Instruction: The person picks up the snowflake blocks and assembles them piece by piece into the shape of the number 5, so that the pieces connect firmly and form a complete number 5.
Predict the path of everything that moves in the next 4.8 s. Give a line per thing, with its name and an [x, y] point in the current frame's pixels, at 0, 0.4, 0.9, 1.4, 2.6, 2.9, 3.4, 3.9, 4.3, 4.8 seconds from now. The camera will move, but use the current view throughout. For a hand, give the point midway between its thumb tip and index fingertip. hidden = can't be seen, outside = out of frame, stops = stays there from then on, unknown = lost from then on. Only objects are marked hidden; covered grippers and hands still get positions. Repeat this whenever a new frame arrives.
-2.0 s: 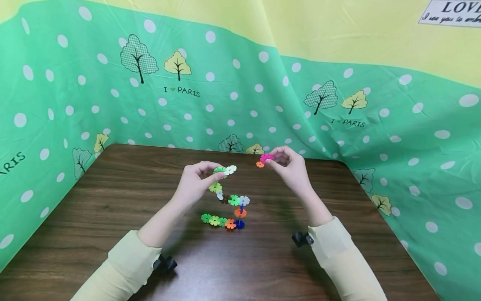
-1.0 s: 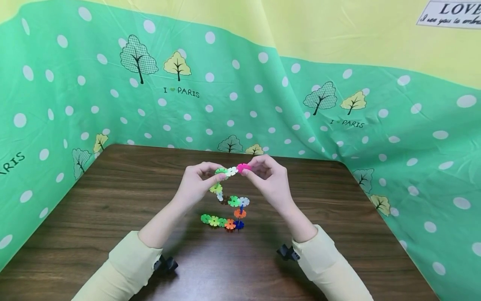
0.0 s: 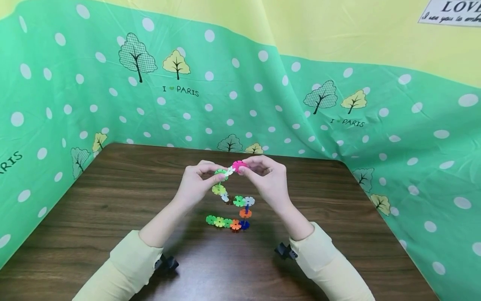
right hand: [248, 166] [248, 165] [248, 166] [250, 165] [262, 163] [268, 162] [272, 163] [268, 164] [267, 170] [267, 173]

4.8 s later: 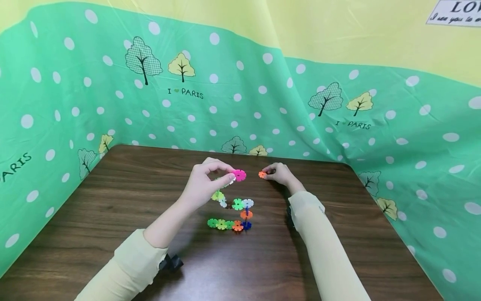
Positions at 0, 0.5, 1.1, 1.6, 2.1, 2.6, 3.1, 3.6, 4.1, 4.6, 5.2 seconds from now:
orange snowflake block: [262, 175] [264, 176] [268, 169] [267, 163] [262, 170] [254, 177] [252, 178] [251, 180] [252, 180] [251, 178] [250, 176]
right hand: [271, 175] [275, 175] [277, 168] [277, 161] [273, 165] [265, 169] [263, 172] [261, 174] [260, 174] [260, 171] [276, 160]

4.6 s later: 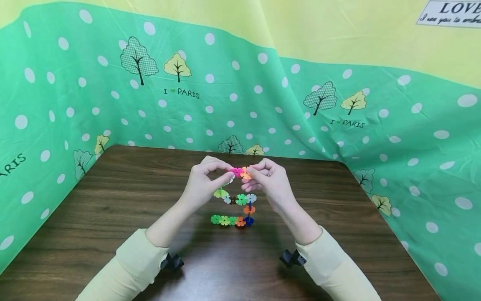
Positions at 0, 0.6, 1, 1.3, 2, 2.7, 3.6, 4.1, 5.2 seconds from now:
pink snowflake block: hidden hidden [272, 164] [272, 164] [272, 165] [275, 174] [275, 168] [272, 163] [254, 172]
right hand: [256, 169] [272, 158] [277, 160] [280, 163] [281, 170] [284, 174] [285, 168] [284, 164] [266, 174]

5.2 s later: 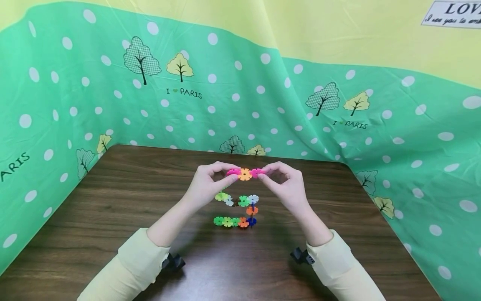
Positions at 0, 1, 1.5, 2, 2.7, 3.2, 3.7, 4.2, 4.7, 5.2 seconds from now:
multicolored snowflake block chain: [236, 201] [243, 199] [240, 198] [241, 189] [240, 179] [243, 182] [248, 188] [253, 207] [252, 217] [250, 218]
pink snowflake block: [233, 172] [233, 174] [233, 167] [237, 157] [213, 149] [210, 162] [210, 184] [217, 218] [228, 243] [234, 250]
orange snowflake block: [245, 174] [246, 176] [246, 169] [250, 158] [222, 144] [215, 155] [211, 174] [216, 209] [223, 235] [227, 244]
pink snowflake block: [256, 173] [256, 175] [257, 169] [260, 157] [229, 138] [219, 148] [213, 166] [216, 200] [218, 227] [221, 238]
left hand: [245, 174] [250, 177] [249, 170] [252, 160] [225, 146] [219, 159] [215, 176] [222, 206] [221, 234] [226, 243]
right hand: [268, 174] [265, 179] [267, 179] [259, 206] [278, 189] [288, 176] [287, 166] [276, 173] [260, 181] [251, 182]

